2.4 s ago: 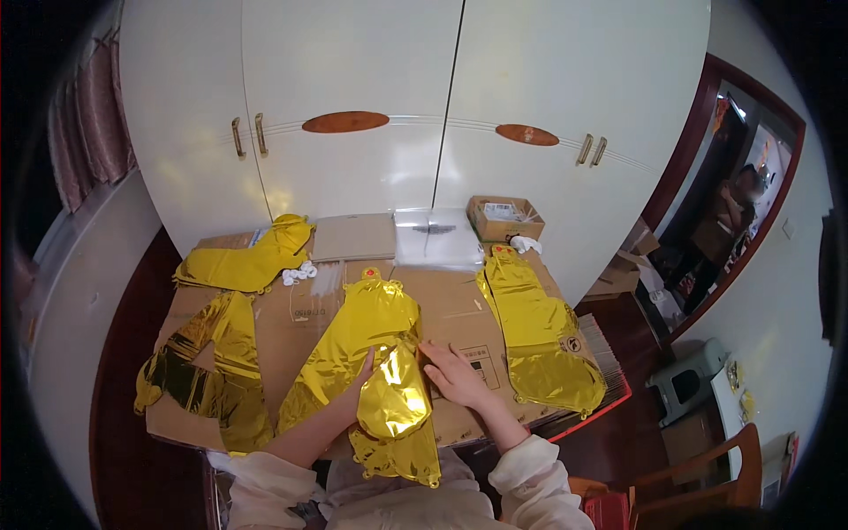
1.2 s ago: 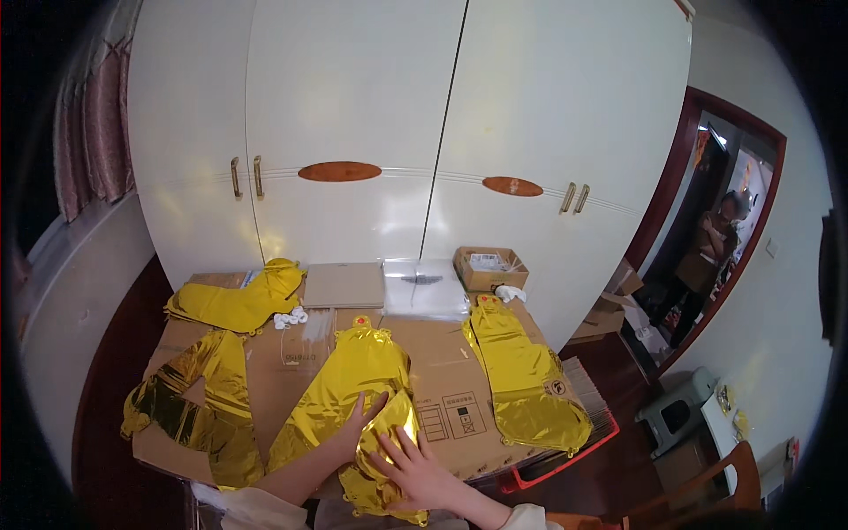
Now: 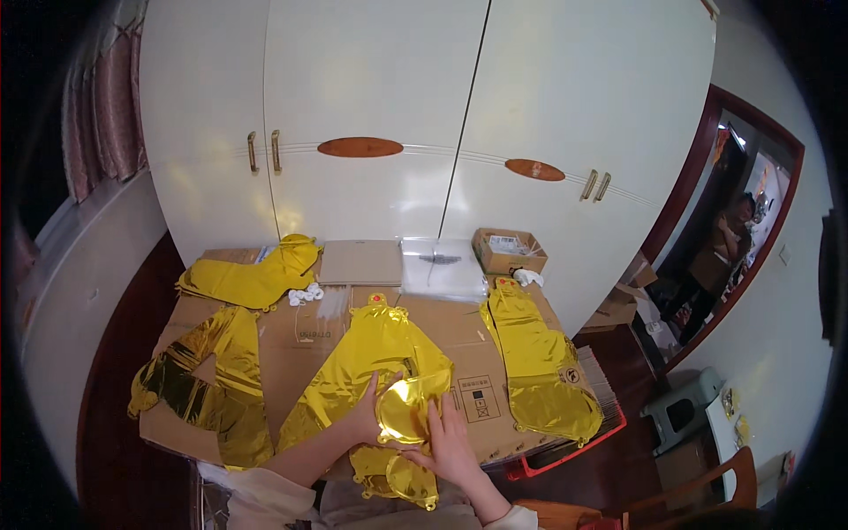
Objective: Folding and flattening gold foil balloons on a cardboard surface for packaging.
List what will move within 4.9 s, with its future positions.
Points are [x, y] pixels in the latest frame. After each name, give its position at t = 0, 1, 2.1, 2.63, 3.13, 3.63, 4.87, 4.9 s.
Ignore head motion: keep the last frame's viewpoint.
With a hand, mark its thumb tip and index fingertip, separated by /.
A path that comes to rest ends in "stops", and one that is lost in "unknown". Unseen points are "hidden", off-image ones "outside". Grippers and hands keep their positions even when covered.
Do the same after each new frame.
left hand: [410, 448]/[423, 404] [403, 427]/[411, 384] [400, 425]/[399, 377] [406, 423]/[397, 375] [386, 403]/[392, 369] [418, 392]/[417, 358] [424, 416]/[421, 372] [425, 416]/[421, 372]
right hand: [406, 450]/[432, 401] [423, 370]/[421, 358] [416, 441]/[422, 400] [451, 437]/[453, 414] [415, 470]/[401, 441] [387, 467]/[376, 438] [418, 452]/[427, 425] [418, 452]/[426, 427]

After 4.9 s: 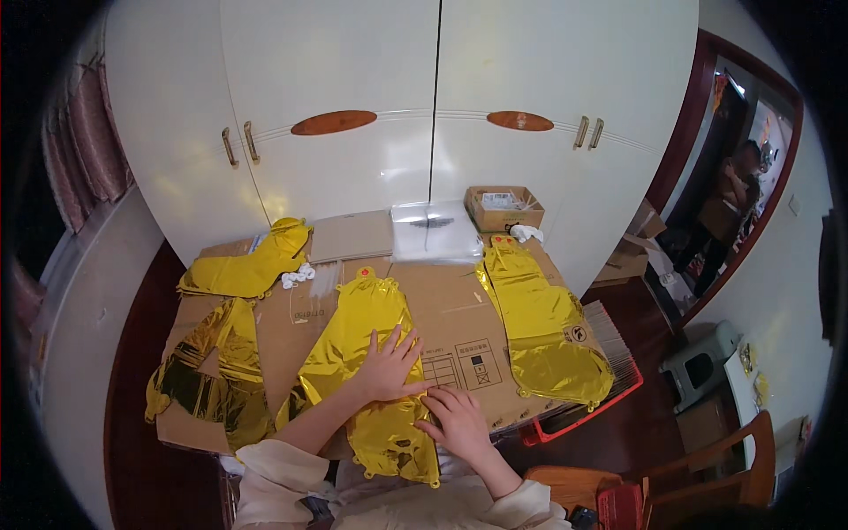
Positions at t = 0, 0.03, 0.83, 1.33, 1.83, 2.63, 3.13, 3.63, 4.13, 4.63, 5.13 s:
left hand: [425, 386]/[419, 341] [425, 386]/[419, 341] [421, 377]/[408, 335] [411, 339]/[401, 306] [409, 359]/[400, 301] [412, 350]/[400, 300] [410, 356]/[403, 303] [410, 358]/[404, 304] [413, 344]/[404, 304] [415, 348]/[403, 301] [420, 333]/[401, 287]
right hand: [419, 424]/[426, 396] [419, 425]/[426, 398] [419, 424]/[424, 409] [419, 426]/[424, 409] [420, 425]/[421, 404] [445, 412]/[432, 393] [443, 416]/[427, 401] [411, 429]/[407, 408] stops

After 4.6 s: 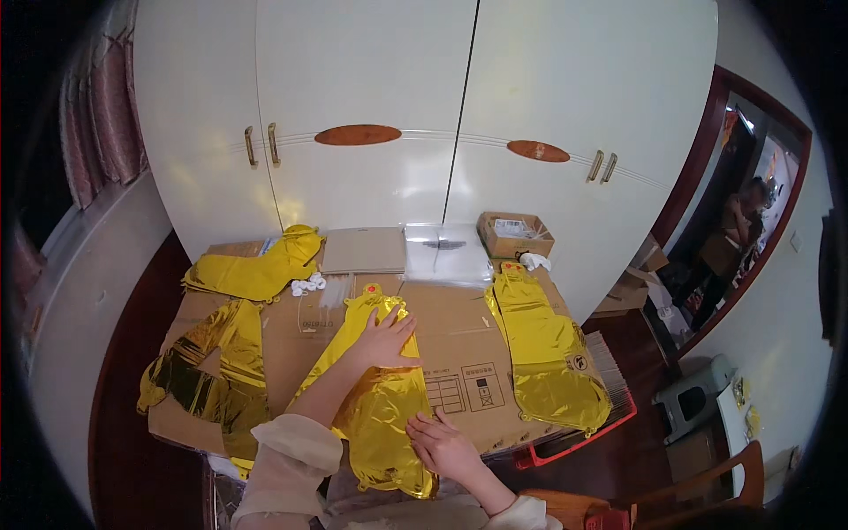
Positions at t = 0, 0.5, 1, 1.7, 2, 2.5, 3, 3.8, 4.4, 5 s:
left hand: [420, 366]/[411, 319] [426, 351]/[410, 305] [422, 305]/[417, 275] [415, 406]/[425, 387] [405, 364]/[419, 348] [415, 343]/[417, 313] [418, 358]/[416, 310] unknown
right hand: [417, 444]/[410, 430] [416, 444]/[409, 429] [418, 445]/[410, 431] [418, 444]/[411, 430] [417, 445]/[411, 430] [416, 445]/[410, 430] [435, 380]/[423, 373] [454, 416]/[430, 408] [461, 436]/[436, 429] [457, 425]/[438, 426]

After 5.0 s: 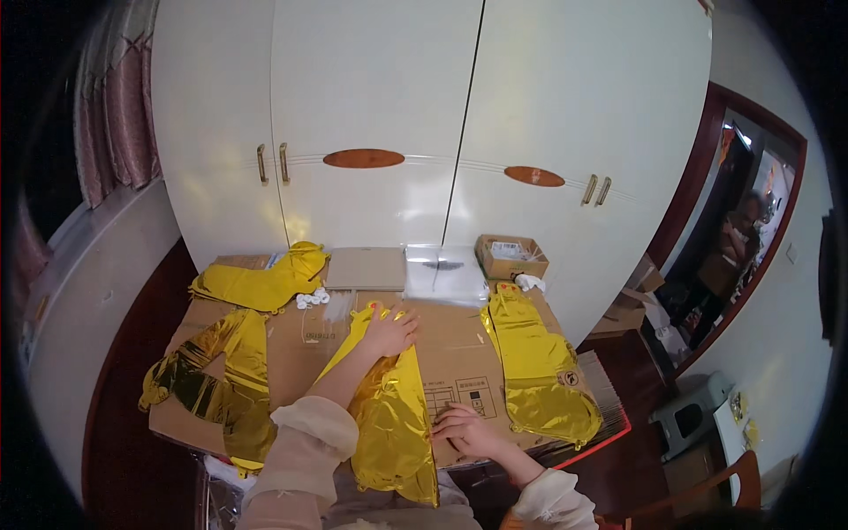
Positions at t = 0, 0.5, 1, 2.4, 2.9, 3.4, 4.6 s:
gold foil balloon: [383, 394] [379, 395] [396, 393] [405, 397] stops
left hand: [419, 338]/[416, 316] [361, 410]/[350, 372] [383, 407]/[375, 371] [415, 442]/[404, 436] [354, 379]/[369, 361] [346, 393]/[359, 388] [382, 389]/[388, 374]
right hand: [453, 436]/[435, 435] [422, 389]/[427, 361] [430, 391]/[441, 362] [409, 398]/[412, 378] [397, 400]/[397, 379] [389, 388]/[377, 379] [410, 410]/[406, 394]

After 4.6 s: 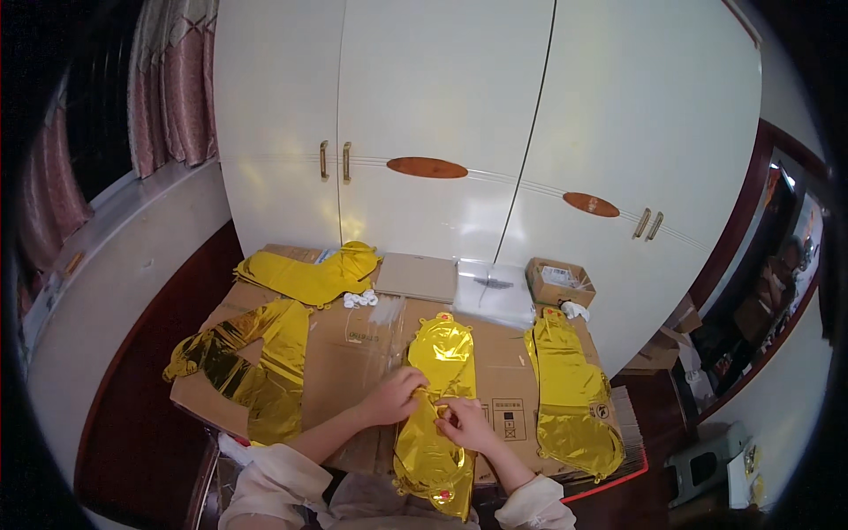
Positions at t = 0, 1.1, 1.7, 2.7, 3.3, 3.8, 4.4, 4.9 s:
gold foil balloon: [436, 407] [438, 408] [439, 409] [439, 411] [439, 410] [432, 411] [444, 410] [455, 408]
left hand: [415, 397]/[422, 383] [415, 409]/[417, 373] [410, 415]/[414, 372] [408, 423]/[416, 367] [404, 450]/[422, 428] [379, 464]/[388, 429] [403, 475]/[404, 437] [416, 479]/[418, 440]
right hand: [438, 421]/[437, 405] [447, 426]/[441, 420] [447, 426]/[442, 422] [439, 451]/[432, 430] [469, 457]/[473, 433] [468, 454]/[472, 431] [470, 450]/[469, 432] [450, 456]/[445, 436]

